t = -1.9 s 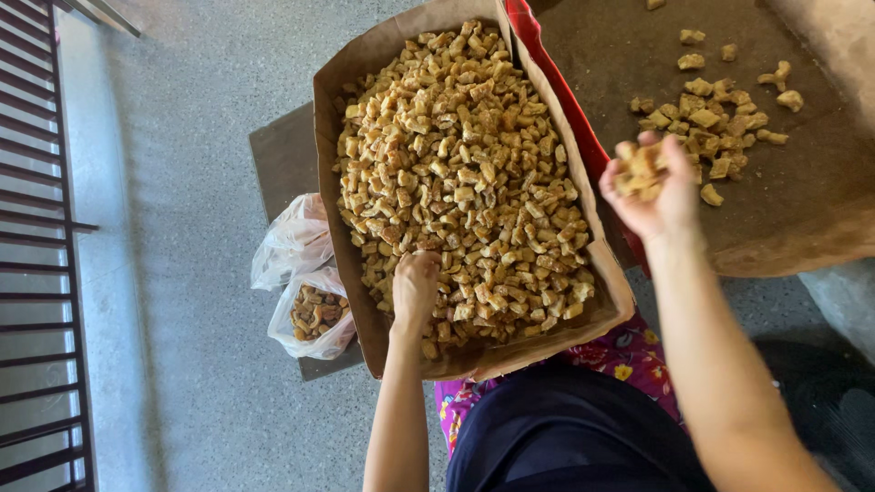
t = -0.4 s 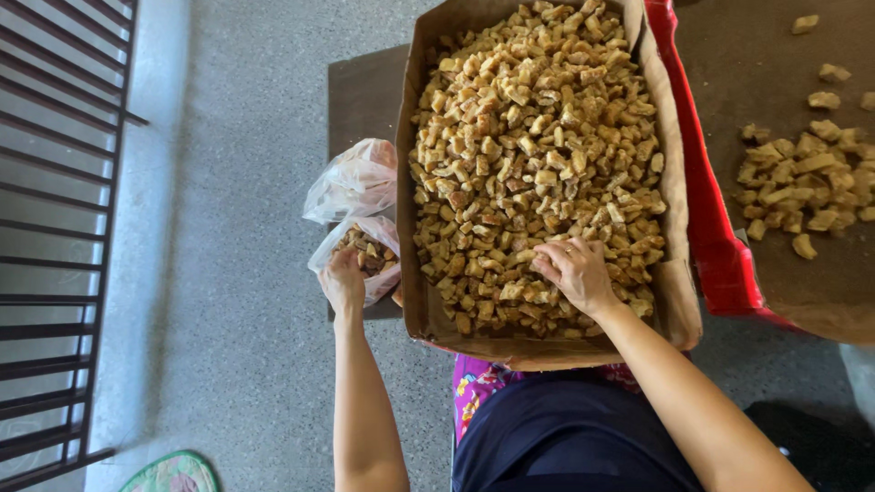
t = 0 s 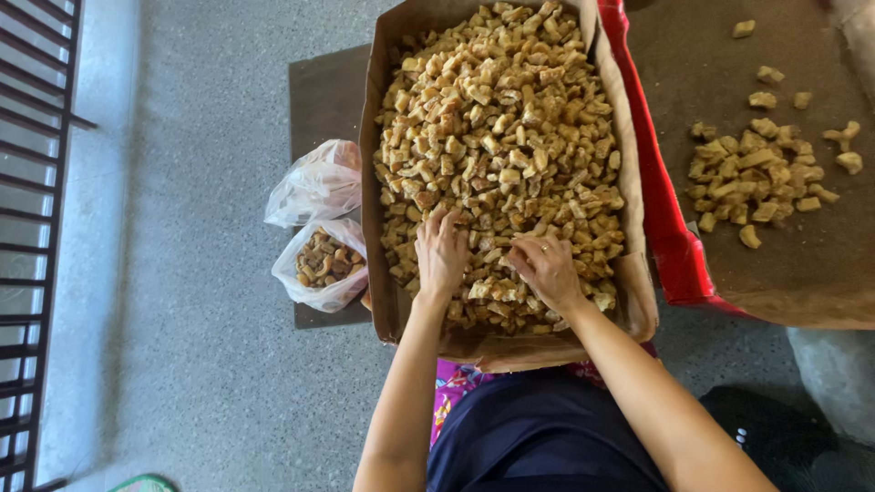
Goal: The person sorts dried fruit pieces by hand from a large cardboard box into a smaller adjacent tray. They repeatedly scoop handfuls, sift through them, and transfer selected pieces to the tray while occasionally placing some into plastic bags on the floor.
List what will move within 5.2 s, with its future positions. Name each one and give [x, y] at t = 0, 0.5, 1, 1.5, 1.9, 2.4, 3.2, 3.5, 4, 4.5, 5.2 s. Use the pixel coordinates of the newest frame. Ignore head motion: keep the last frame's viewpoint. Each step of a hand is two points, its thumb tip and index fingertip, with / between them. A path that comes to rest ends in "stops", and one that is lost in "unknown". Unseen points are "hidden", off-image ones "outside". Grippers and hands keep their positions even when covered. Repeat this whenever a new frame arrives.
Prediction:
handful of dried fruit pieces: hidden hidden [549, 246] [573, 235] [569, 235] [584, 231] [553, 241] stops
left hand: [461, 230]/[452, 211] [485, 234]/[480, 213] [528, 252]/[527, 233] [549, 331]/[548, 328] [527, 336]/[525, 337] [543, 317]/[543, 258] [559, 212]/[558, 192] [560, 207]/[564, 196] [545, 220]/[547, 204] [529, 205]/[523, 199] [514, 210]/[515, 202]
right hand: [507, 263]/[510, 243] [531, 237]/[536, 221] [589, 214]/[547, 218] [614, 206]/[576, 202] [611, 205]/[573, 203] [630, 203]/[585, 191] [586, 207]/[546, 201] [585, 210]/[541, 210] [577, 213]/[541, 213] [581, 214]/[538, 213] [583, 216]/[543, 210]

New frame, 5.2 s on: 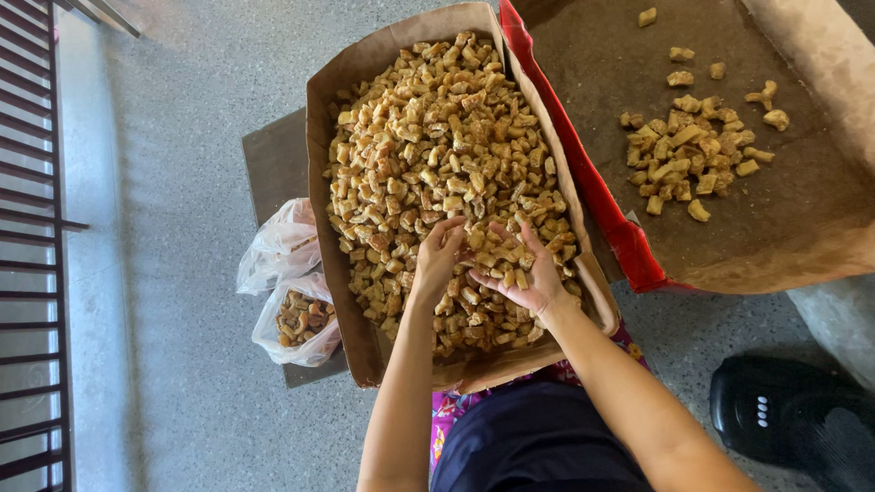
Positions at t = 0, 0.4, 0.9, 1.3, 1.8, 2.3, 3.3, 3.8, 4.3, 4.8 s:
handful of dried fruit pieces: [503, 256] [505, 256] [595, 193] [675, 100] hidden hidden hidden hidden hidden hidden
left hand: [462, 229]/[465, 221] [447, 230]/[446, 235] [447, 249]/[440, 243] [447, 253]/[442, 247] [451, 255]/[442, 238] [497, 268]/[479, 226] [458, 259]/[458, 258] [509, 254]/[513, 234] [464, 254]/[469, 234] [457, 257]/[471, 248]
right hand: [526, 223]/[489, 224] [531, 223]/[494, 224] [616, 158]/[596, 159] [791, 25]/[765, 50] [484, 276]/[498, 228] [494, 289]/[510, 237] [524, 238]/[501, 237] [536, 236]/[506, 244] [547, 232]/[525, 229] [538, 239]/[515, 233]

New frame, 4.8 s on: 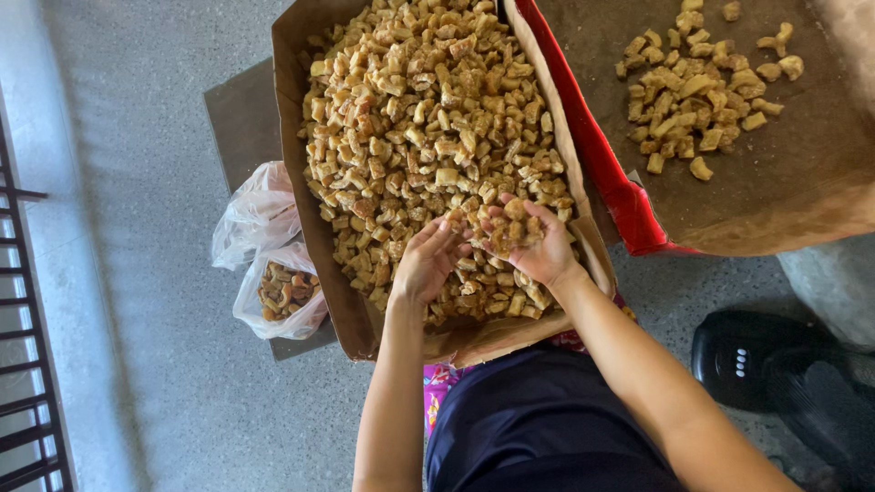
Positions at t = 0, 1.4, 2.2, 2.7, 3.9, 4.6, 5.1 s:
left hand: [444, 224]/[458, 214] [464, 218]/[459, 221] [497, 227]/[494, 224] [474, 233]/[451, 206] [570, 299]/[594, 273] [471, 236]/[452, 212] [482, 240]/[464, 215]
right hand: [528, 202]/[504, 196] [504, 212]/[495, 204] [533, 198]/[501, 196] [533, 199]/[513, 193] [544, 198]/[556, 170] [490, 223]/[478, 212] [491, 230]/[478, 217]

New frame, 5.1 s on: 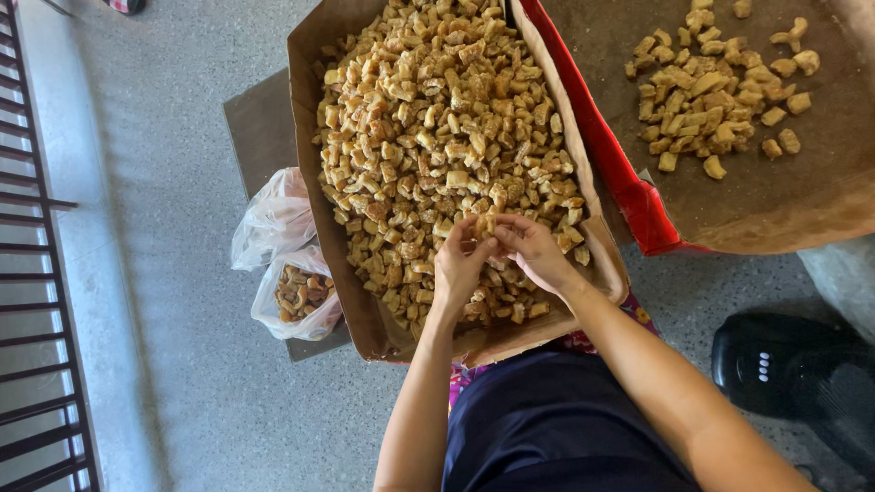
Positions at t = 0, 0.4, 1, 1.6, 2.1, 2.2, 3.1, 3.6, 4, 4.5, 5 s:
handful of dried fruit pieces: hidden hidden hidden hidden hidden hidden hidden [516, 235] [537, 220] [529, 224] [526, 231]
left hand: [492, 241]/[474, 217] [469, 236]/[478, 225] [457, 236]/[472, 223] [482, 223]/[490, 232] [454, 215]/[469, 224] [495, 224]/[497, 225] [479, 232]/[478, 227] [476, 227]/[479, 217] [492, 243]/[478, 213] [453, 227]/[456, 226] [488, 234]/[489, 209]
right hand: [502, 231]/[488, 219] [506, 234]/[491, 225] [518, 225]/[500, 223] [500, 236]/[495, 237] [522, 221]/[518, 221] [526, 208]/[505, 209] [491, 246]/[477, 235] [525, 208]/[496, 206] [552, 191]/[530, 192] [556, 194]/[524, 191] [557, 195]/[507, 197]

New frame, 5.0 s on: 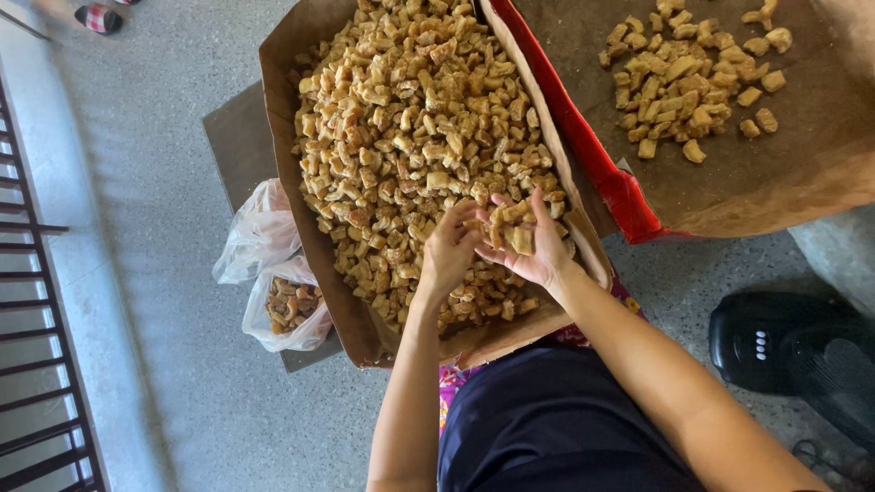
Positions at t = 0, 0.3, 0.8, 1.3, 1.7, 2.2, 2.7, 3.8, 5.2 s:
handful of dried fruit pieces: [513, 227] [511, 227] [507, 225] [511, 222] [526, 220] [510, 229] [511, 235] [503, 245] [518, 228]
left hand: [475, 232]/[474, 206] [479, 227]/[476, 196] [524, 253]/[512, 238] [497, 245]/[504, 236] [450, 258]/[437, 236] [463, 250]/[450, 216] [486, 237]/[484, 213] [483, 239]/[479, 222] [480, 245]/[444, 213]
right hand: [542, 189]/[492, 194] [537, 190]/[491, 196] [521, 199]/[500, 192] [555, 187]/[501, 194] [557, 182]/[516, 190] [539, 189]/[496, 193] [520, 202]/[498, 208] [506, 217]/[486, 223] [538, 189]/[505, 204]

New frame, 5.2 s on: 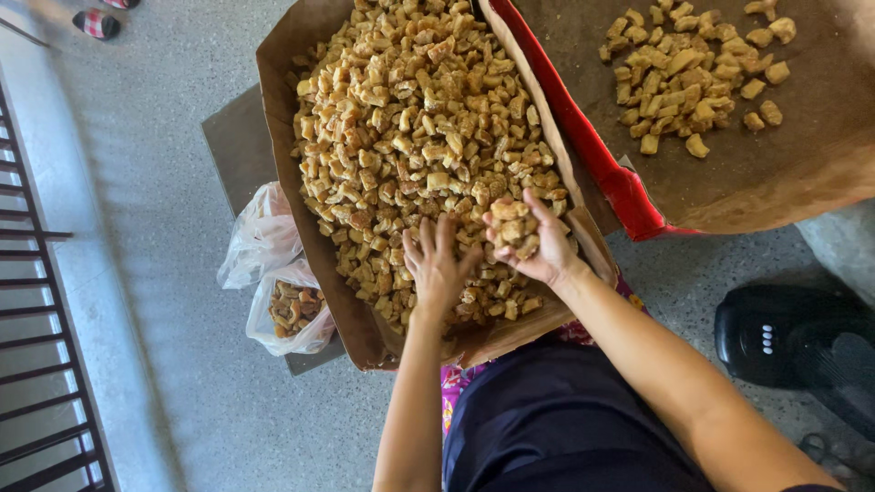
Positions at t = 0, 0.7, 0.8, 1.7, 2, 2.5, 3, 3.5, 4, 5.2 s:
handful of dried fruit pieces: [513, 227] [719, 38] hidden hidden hidden hidden hidden hidden hidden hidden
left hand: [477, 245]/[439, 214] [481, 251]/[444, 219] [481, 251]/[444, 218] [539, 249]/[552, 230] [504, 223]/[503, 199] [571, 234]/[569, 191] [560, 208]/[565, 186] [480, 230]/[488, 214] [436, 197]/[427, 189] [473, 242]/[460, 227]
right hand: [532, 188]/[499, 203] outside/[774, 14] [732, 20]/[726, 28] [575, 182]/[572, 174] [608, 165]/[602, 157] [603, 165]/[599, 159] [595, 170]/[588, 165] [583, 174]/[577, 170] [501, 204]/[497, 199] [484, 234]/[475, 230]

